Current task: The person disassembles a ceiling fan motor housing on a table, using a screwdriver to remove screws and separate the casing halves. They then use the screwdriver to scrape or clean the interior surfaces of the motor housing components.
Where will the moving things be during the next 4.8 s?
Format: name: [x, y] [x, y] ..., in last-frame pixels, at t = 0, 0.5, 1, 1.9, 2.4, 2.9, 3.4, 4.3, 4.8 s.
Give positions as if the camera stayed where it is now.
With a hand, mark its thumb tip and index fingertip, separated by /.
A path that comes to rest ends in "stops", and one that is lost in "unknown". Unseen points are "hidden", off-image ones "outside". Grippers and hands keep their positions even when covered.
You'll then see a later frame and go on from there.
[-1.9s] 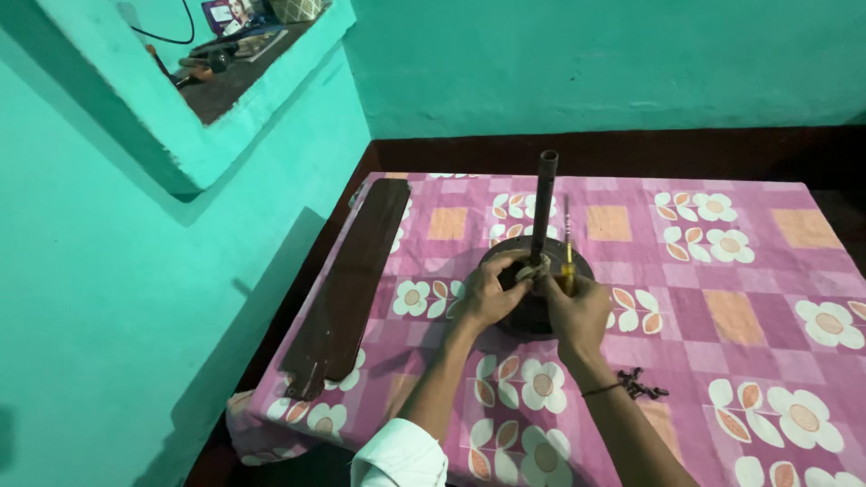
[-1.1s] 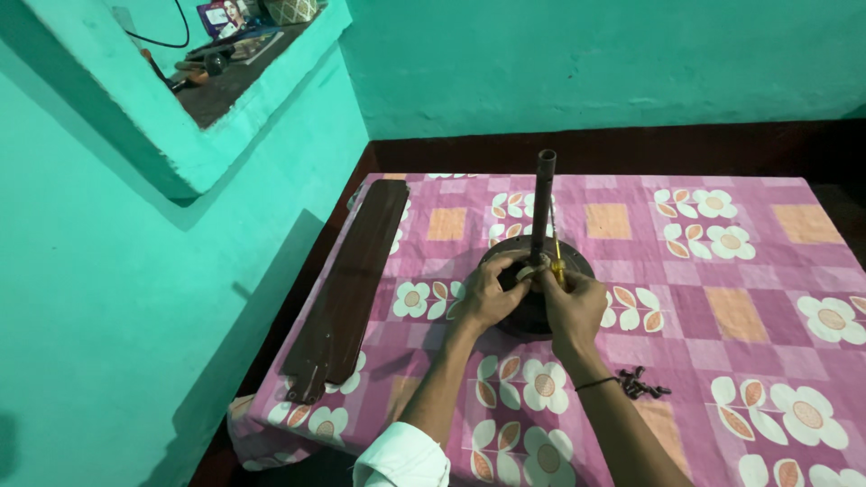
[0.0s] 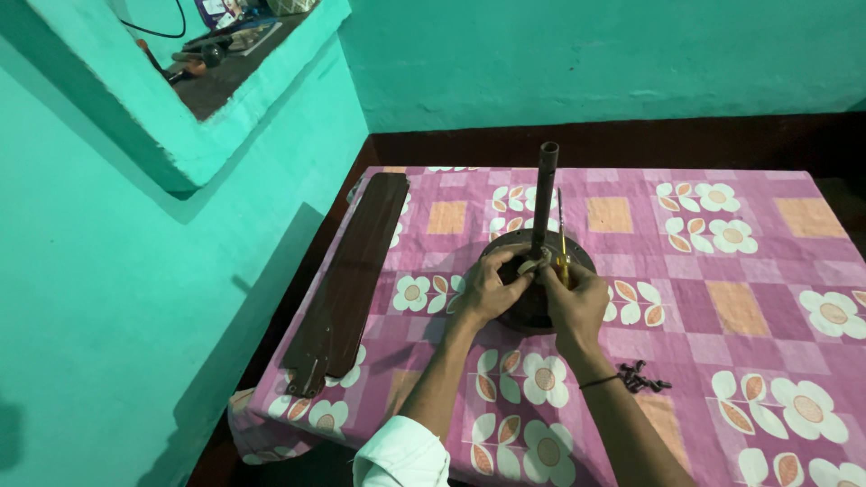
yellow-handled screwdriver: [563, 253] [596, 321] [594, 328] [592, 326] [591, 326] [592, 327] [591, 324] [597, 320] [601, 320]
right hand: [547, 266]/[547, 270] [612, 347]/[606, 332] [629, 347]/[614, 338] [620, 346]/[610, 335] [614, 347]/[606, 334] [611, 341]/[606, 331] [615, 335]/[609, 334] [614, 332]/[618, 331] [609, 339]/[616, 325]

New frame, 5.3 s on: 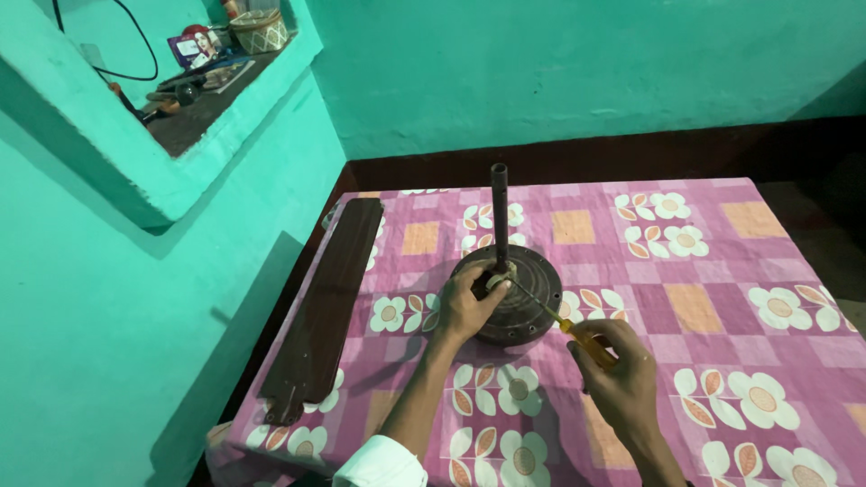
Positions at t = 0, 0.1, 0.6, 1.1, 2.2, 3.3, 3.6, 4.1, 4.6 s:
yellow-handled screwdriver: [564, 325] [563, 326] [573, 333] [580, 339] [565, 334] [619, 317] [631, 327] [632, 305] [632, 304]
small beige capacitor: [498, 279] [496, 280] hidden hidden [503, 283] [581, 354] [594, 336] [611, 310] [603, 307]
left hand: [508, 283]/[503, 265] [508, 289]/[498, 263] [503, 285]/[510, 268] [518, 286]/[507, 289] [517, 288]/[497, 253] [594, 370]/[576, 319] [606, 358]/[595, 308] [617, 320]/[601, 292] [602, 347]/[594, 329]
right hand: [571, 345]/[577, 331] [572, 339]/[579, 321] [593, 341]/[590, 337] [599, 343]/[594, 341] [581, 338]/[575, 337] [630, 335]/[620, 330] [645, 343]/[634, 339] [632, 314]/[641, 304] [632, 311]/[641, 308]

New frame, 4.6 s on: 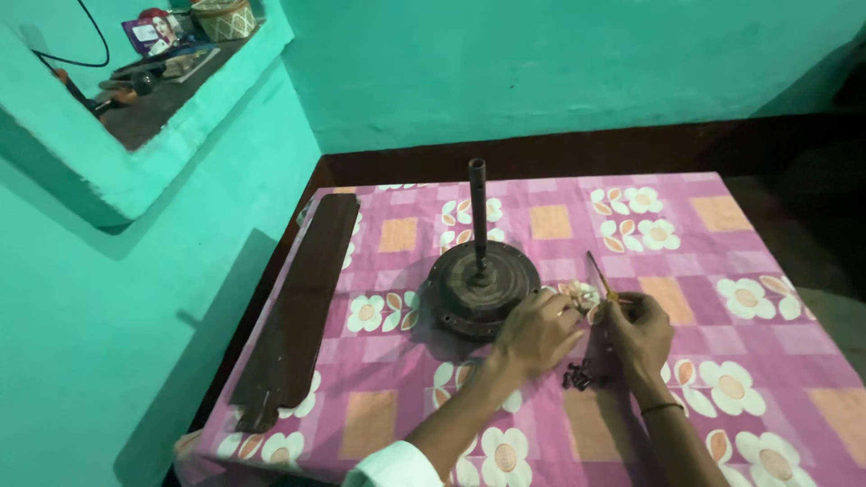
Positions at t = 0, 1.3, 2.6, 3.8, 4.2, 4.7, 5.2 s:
yellow-handled screwdriver: [610, 294] [646, 299] [645, 297] [595, 305] [598, 307] stops
left hand: [581, 336]/[573, 318] [628, 425]/[626, 426] [488, 256]/[485, 247] [472, 256]/[471, 251] [477, 257]/[473, 253] [464, 252]/[468, 257] [467, 256]/[465, 266]
right hand: [610, 300]/[618, 297] [659, 309]/[648, 304] [659, 307]/[649, 298] [597, 319]/[604, 311] [545, 278]/[544, 265] [481, 246]/[479, 234] [482, 249]/[481, 233]

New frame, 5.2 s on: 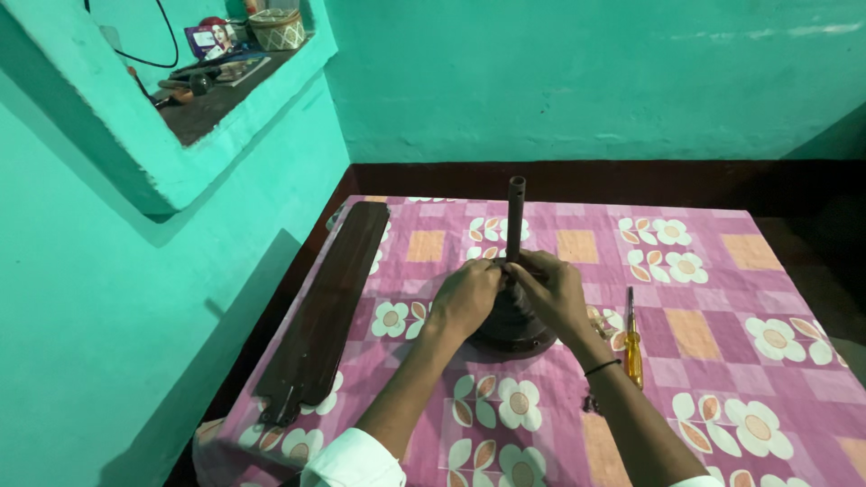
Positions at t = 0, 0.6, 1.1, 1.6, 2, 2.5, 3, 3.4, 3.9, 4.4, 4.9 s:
left hand: [496, 273]/[492, 283] [505, 283]/[505, 266] [503, 283]/[501, 267] [503, 287]/[502, 250] [507, 283]/[502, 260] [509, 283]/[503, 256] [512, 283]/[506, 259] [512, 282]/[505, 256] [506, 291]/[502, 257] stops
right hand: [512, 268]/[512, 252] [559, 297]/[557, 289] [525, 298]/[521, 288] [510, 280]/[517, 277] [514, 281]/[518, 274] [515, 276]/[523, 264] [520, 278]/[523, 274] [520, 277]/[521, 271] [522, 282]/[520, 268] stops

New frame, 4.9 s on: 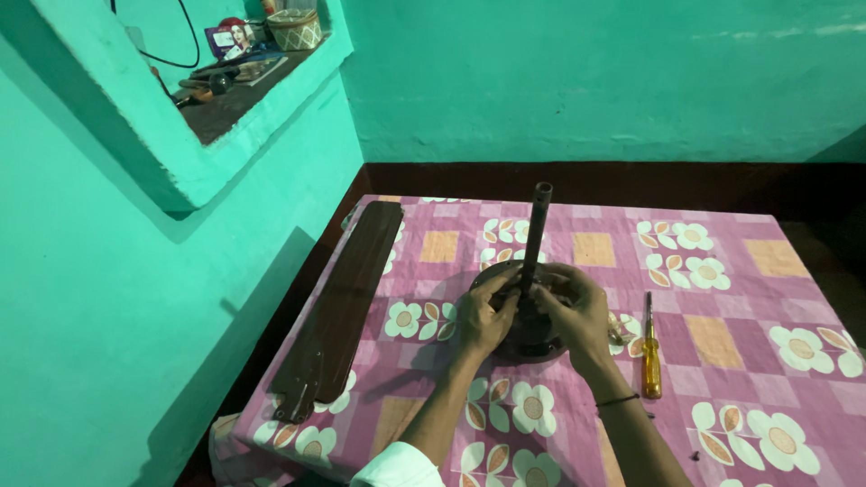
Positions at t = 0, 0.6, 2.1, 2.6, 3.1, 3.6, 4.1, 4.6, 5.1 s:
long dark bolt: hidden hidden hidden hidden hidden hidden [583, 318] [609, 357] [689, 399]
left hand: [517, 293]/[519, 266] [515, 291]/[518, 264] [518, 282]/[520, 265] [517, 285]/[519, 269] [519, 284]/[520, 269] [512, 267]/[520, 262] [498, 280]/[504, 277] [597, 352]/[600, 342] [668, 398]/[673, 393]
right hand: [538, 291]/[540, 273] [537, 283]/[544, 270] [541, 288]/[542, 275] [538, 282]/[543, 272] [543, 289]/[545, 279] [571, 292]/[572, 287] [585, 320]/[589, 313] [628, 359]/[625, 352] [700, 407]/[697, 404]

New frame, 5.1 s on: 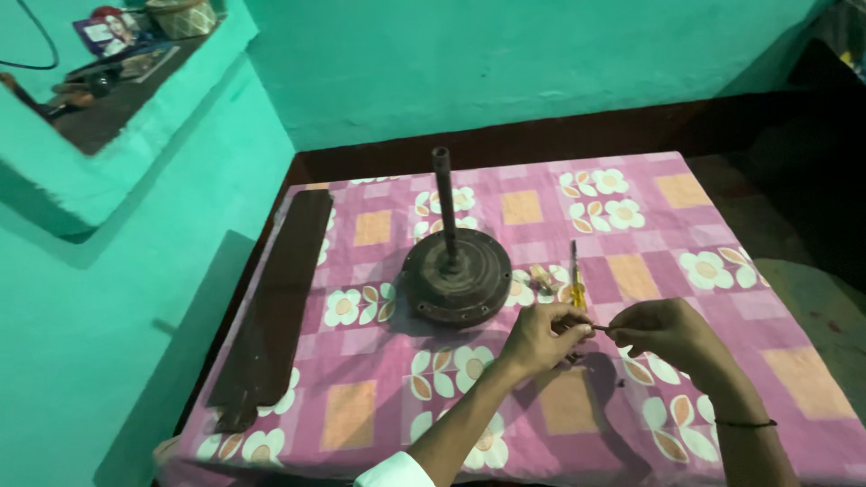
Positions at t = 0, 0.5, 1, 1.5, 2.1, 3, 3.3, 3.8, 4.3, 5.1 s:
long dark bolt: [599, 327] [642, 337] [668, 338] [678, 340] [683, 337] [673, 349] [673, 343] [658, 343] stops
left hand: [584, 330]/[589, 325] [632, 336]/[637, 331] [660, 338]/[664, 332] [669, 337]/[675, 332] [671, 337]/[674, 330] [664, 342]/[666, 335] [659, 340]/[654, 329] [465, 249]/[452, 246] [453, 260]/[443, 246] [457, 257]/[447, 240]
right hand: [613, 333]/[612, 331] [666, 342]/[657, 339] [691, 349]/[679, 343] [710, 324]/[684, 350] [707, 334]/[696, 334] [702, 322]/[692, 353] [695, 318]/[689, 331] [502, 255]/[499, 246] [423, 177]/[439, 210] [423, 177]/[443, 211]

